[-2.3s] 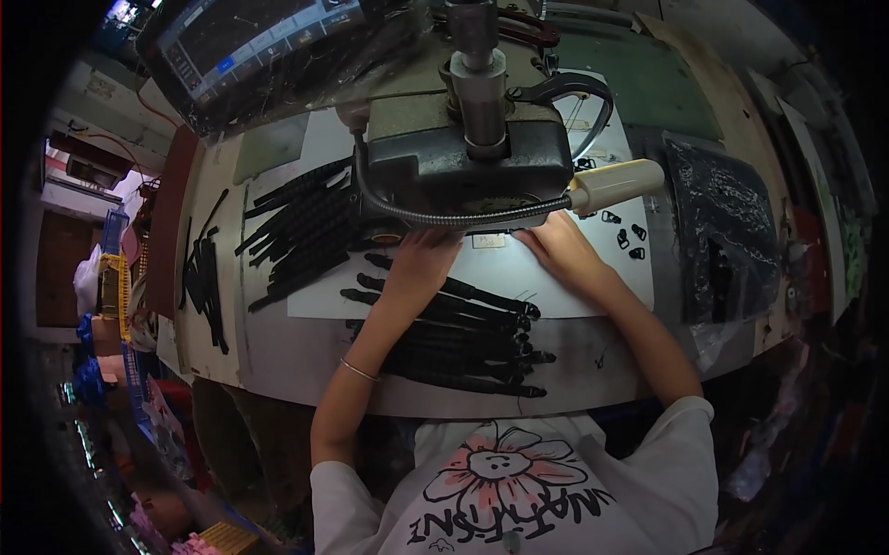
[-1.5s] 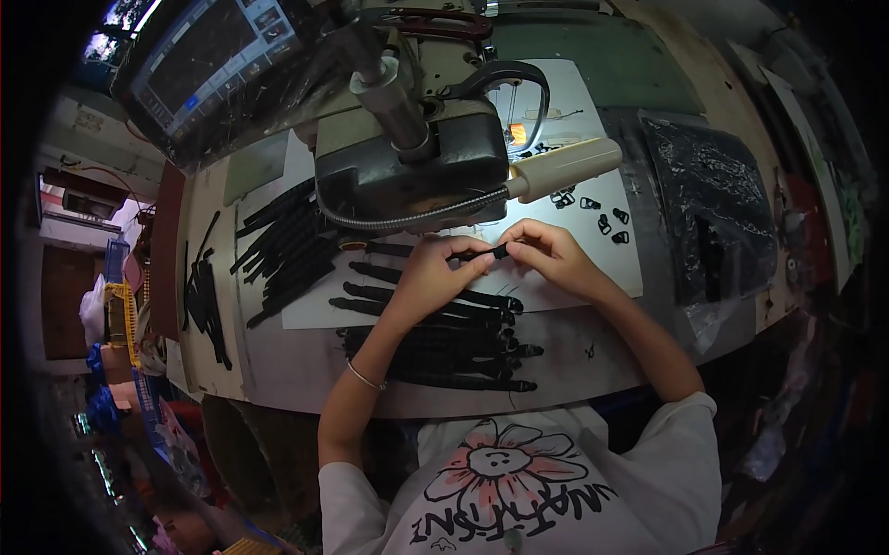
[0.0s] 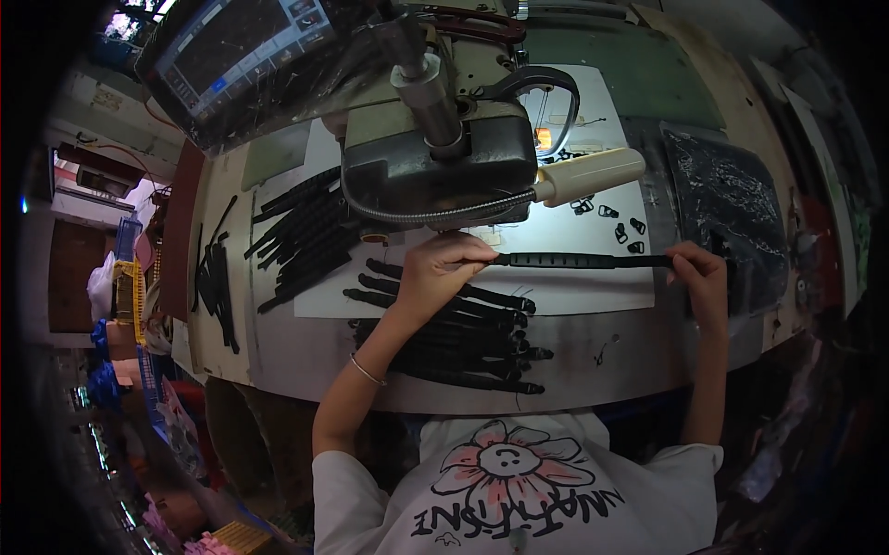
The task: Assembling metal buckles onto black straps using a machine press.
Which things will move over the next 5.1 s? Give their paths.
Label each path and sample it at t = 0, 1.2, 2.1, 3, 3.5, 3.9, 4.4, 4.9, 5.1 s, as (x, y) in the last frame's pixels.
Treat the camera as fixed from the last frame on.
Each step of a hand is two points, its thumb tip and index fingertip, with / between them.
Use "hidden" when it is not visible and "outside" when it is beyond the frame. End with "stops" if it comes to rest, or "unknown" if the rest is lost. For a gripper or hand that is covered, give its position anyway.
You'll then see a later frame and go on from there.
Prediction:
black strap: (576, 261) (523, 260) (521, 254) (420, 274) hidden hidden hidden hidden hidden
black strap: hidden hidden hidden hidden (303, 307) (310, 298) (409, 269) (428, 272) (423, 269)
bunch of black straps with buckles: (453, 337) (453, 337) (453, 337) (434, 332) (435, 341) (446, 344) stops
small black metal buckle: (621, 233) (621, 233) (621, 233) (621, 233) (621, 233) (621, 233) (585, 233) (534, 253) (524, 265)
left hand: (479, 262)/(490, 249) (400, 267)/(398, 247) (414, 259)/(403, 229) (327, 267)/(320, 255) (333, 278)/(321, 277) (340, 269)/(327, 271) (483, 271)/(469, 262) (523, 257)/(530, 270) (517, 271)/(516, 274)
right hand: (674, 258)/(667, 251) (634, 253)/(627, 239) (638, 252)/(636, 240) (475, 318)/(473, 273) (443, 365)/(430, 321) (599, 258)/(599, 253) (591, 232)/(586, 219) (542, 257)/(535, 243) (534, 266)/(526, 250)

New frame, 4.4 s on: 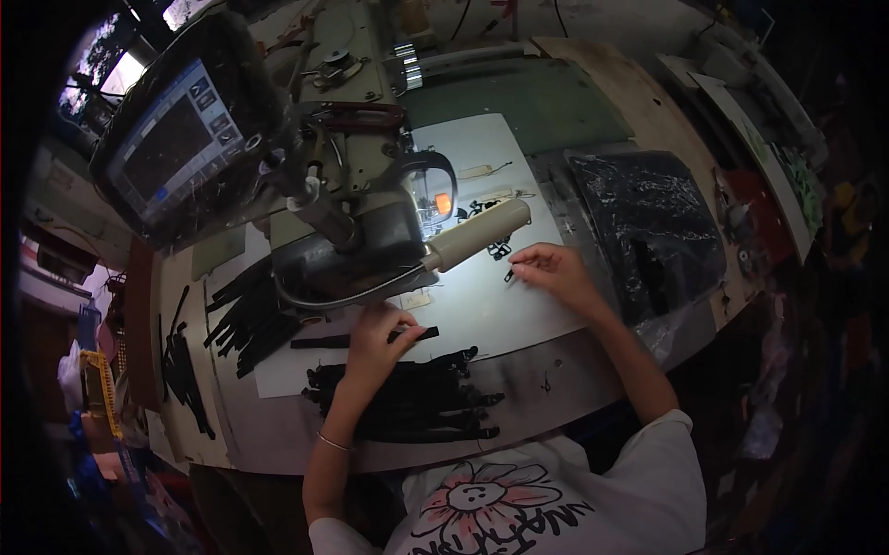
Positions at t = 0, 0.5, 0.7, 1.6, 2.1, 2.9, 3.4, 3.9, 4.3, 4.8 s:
small black metal buckle: (510, 275) (463, 304) (457, 317) (451, 349) (449, 309) (440, 309) (436, 326) (436, 303) hidden hidden
left hand: (421, 329)/(408, 324) (453, 311)/(463, 321) (451, 324)/(451, 327) (421, 336)/(420, 331) (431, 319)/(427, 311) (432, 323)/(426, 317) (430, 340)/(423, 326) (412, 323)/(411, 310) (399, 313)/(416, 289) (402, 313)/(418, 286)
right hand: (515, 273)/(510, 261) (472, 307)/(463, 296) (466, 317)/(456, 303) (458, 350)/(456, 347) (453, 316)/(463, 313) (440, 324)/(447, 319) (441, 333)/(438, 327) (436, 297)/(439, 302) (435, 279)/(441, 268) (437, 275)/(446, 265)

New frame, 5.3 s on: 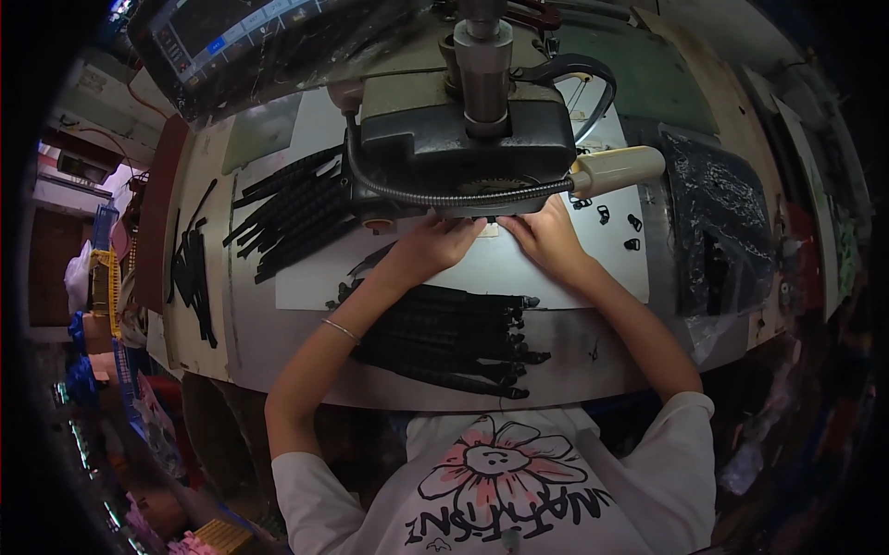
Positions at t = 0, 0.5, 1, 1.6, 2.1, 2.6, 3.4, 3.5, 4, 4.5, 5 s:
black strap: (386, 251) (384, 252) (410, 230) (394, 235) hidden hidden (418, 235) (409, 248) (414, 259) (418, 270) (408, 270)
left hand: (460, 235)/(478, 220) (456, 234)/(481, 219) (465, 254)/(490, 221) (451, 257)/(485, 223) (450, 253)/(481, 219) (449, 255)/(479, 223) (469, 248)/(491, 254) (469, 259)/(489, 274) (413, 343)/(428, 346) (334, 273)/(332, 278) (493, 267)/(486, 263)
right hand: (503, 222)/(506, 212) (507, 222)/(502, 209) (522, 211)/(522, 203) (507, 234)/(504, 224) (507, 239)/(507, 226) (508, 240)/(507, 224) (500, 252)/(505, 246) (489, 287)/(492, 278) (366, 236)/(373, 227) (494, 261)/(492, 264) (518, 259)/(516, 256)

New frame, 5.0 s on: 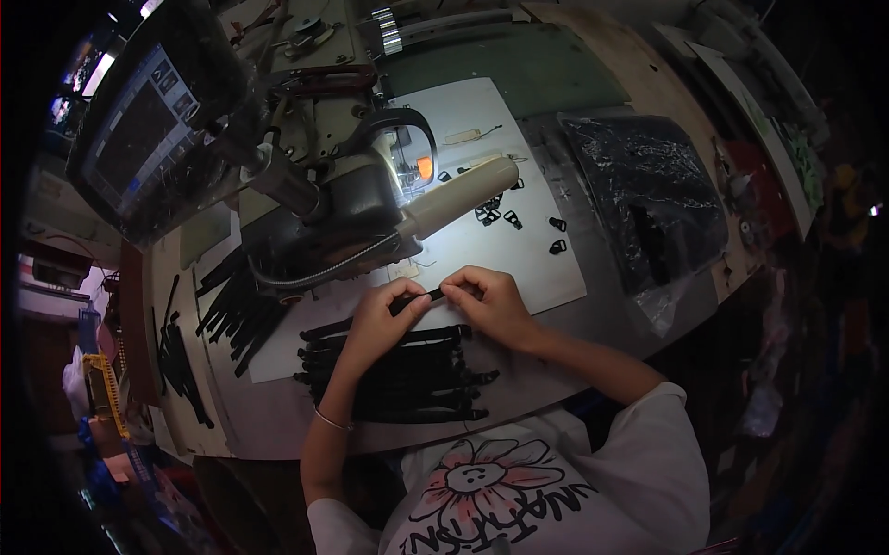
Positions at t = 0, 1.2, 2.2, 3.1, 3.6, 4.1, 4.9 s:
black strap: (350, 325) (354, 323) (357, 319) (332, 311) (333, 306) (330, 300) hidden
small black metal buckle: (513, 219) (433, 286) (437, 295) hidden hidden hidden hidden
left hand: (427, 302)/(421, 300) (432, 295)/(426, 293) (434, 305)/(428, 287) (393, 278)/(400, 256) (395, 275)/(402, 259) (399, 271)/(404, 259) (393, 297)/(406, 261)
right hand: (446, 290)/(445, 287) (451, 301)/(457, 296) (449, 298)/(441, 291) (423, 252)/(433, 248) (423, 246)/(432, 252) (424, 253)/(433, 233) (432, 259)/(426, 251)

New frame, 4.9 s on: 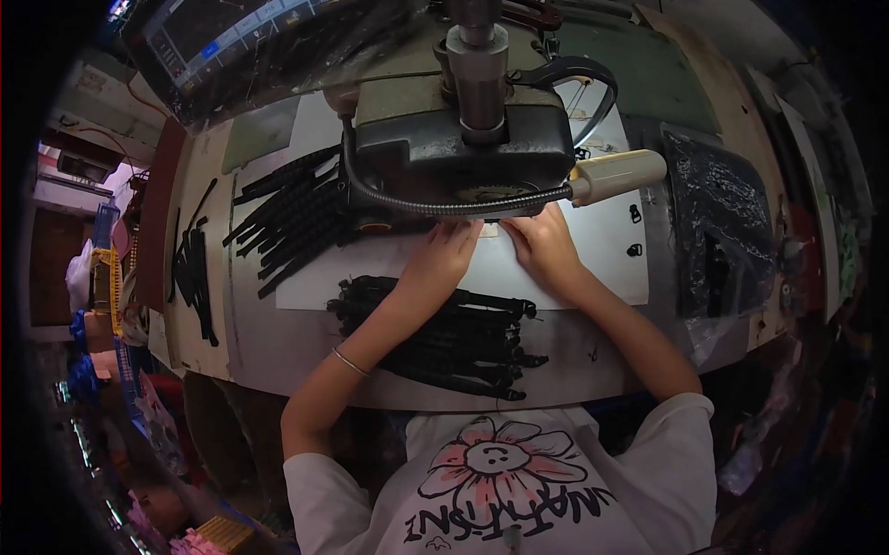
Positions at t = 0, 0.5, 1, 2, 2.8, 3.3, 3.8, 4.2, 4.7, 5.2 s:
black strap: hidden hidden hidden (384, 243) (429, 283) hidden hidden hidden hidden hidden
black strap: hidden hidden hidden hidden hidden (419, 264) (449, 258) (436, 259) (436, 259) (424, 260)
small black metal buckle: (635, 250) (635, 250) (635, 250) (635, 250) (635, 250) (635, 254) (552, 259) (524, 268) (510, 279) (529, 253)
left hand: (456, 252)/(480, 219) (455, 252)/(478, 221) (449, 248)/(473, 221) (472, 265)/(467, 255) (341, 232)/(339, 219) (468, 270)/(465, 262) (538, 267)/(534, 256) (499, 277)/(508, 266) (487, 291)/(504, 284) (501, 264)/(489, 253)
right hand: (507, 224)/(504, 215) (507, 224)/(505, 212) (509, 225)/(508, 214) (497, 250)/(498, 244) (528, 288)/(530, 281) (624, 251)/(637, 253) (558, 259)/(549, 255) (538, 259)/(520, 254) (518, 276)/(515, 279) (534, 254)/(534, 259)

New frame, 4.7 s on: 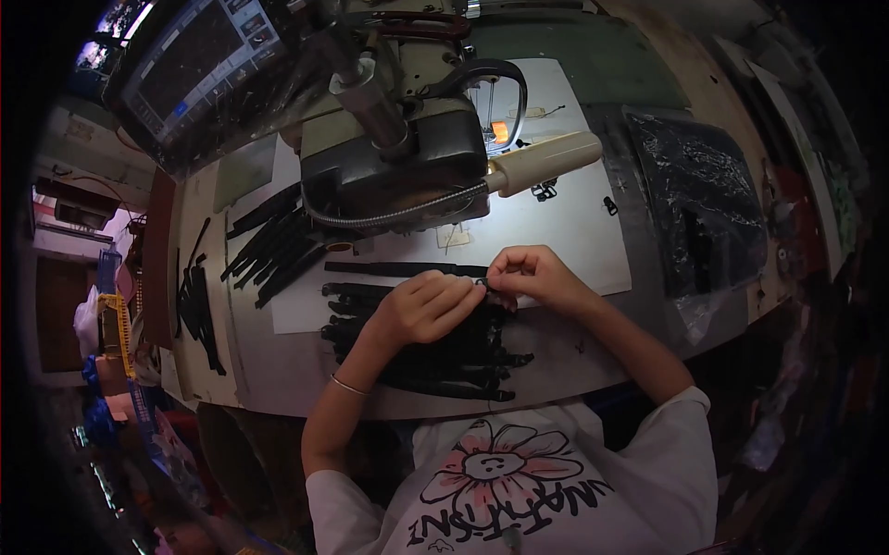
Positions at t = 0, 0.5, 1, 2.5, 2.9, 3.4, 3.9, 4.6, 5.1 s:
black strap: (407, 269) (397, 273) (391, 271) (390, 264) (388, 266) (362, 269) (364, 266) hidden hidden
small black metal buckle: (482, 282) (500, 254) (491, 250) (483, 267) hidden hidden hidden hidden hidden
left hand: (463, 296)/(477, 287) (477, 269)/(466, 260) (475, 260)/(468, 253) (474, 270)/(469, 252) (475, 279)/(465, 269) (432, 239)/(435, 220) (439, 242)/(451, 226) (439, 254)/(449, 228) (437, 256)/(449, 225)
right hand: (493, 279)/(490, 282) (507, 255)/(508, 260) (497, 259)/(509, 260) (492, 270)/(489, 261) (484, 278)/(484, 270) (471, 220)/(487, 218) (475, 219)/(486, 213) (479, 225)/(475, 216) (479, 230)/(483, 221)

